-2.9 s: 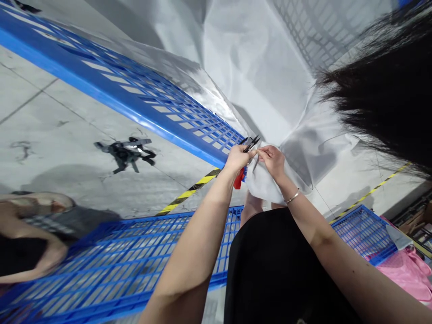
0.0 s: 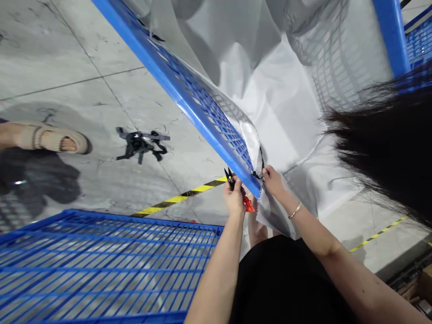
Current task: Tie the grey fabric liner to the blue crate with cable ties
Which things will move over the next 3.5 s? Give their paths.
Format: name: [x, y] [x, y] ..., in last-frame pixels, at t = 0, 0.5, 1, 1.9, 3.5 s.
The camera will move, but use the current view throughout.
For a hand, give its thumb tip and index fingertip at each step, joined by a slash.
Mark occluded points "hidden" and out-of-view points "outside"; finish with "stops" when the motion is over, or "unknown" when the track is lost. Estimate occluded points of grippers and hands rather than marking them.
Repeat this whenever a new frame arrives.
black snips with red handle: [236, 187] [248, 184] [245, 177] [238, 183] [233, 190]
black tie strap: [261, 167] [261, 163] [256, 167] [246, 161] [252, 159]
left hand: [241, 177]/[238, 181] [255, 180]/[253, 172] [250, 173]/[249, 168] [247, 176]/[236, 175] [236, 183]/[234, 185]

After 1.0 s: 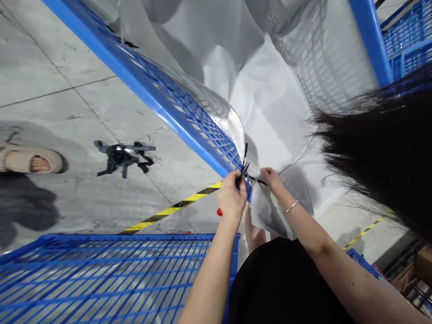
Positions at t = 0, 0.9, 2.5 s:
black snips with red handle: [237, 183] [229, 190] [226, 197]
black tie strap: [247, 172] [236, 166] [243, 163]
left hand: [242, 178]/[240, 173] [238, 182]/[227, 182] [229, 189]/[226, 191]

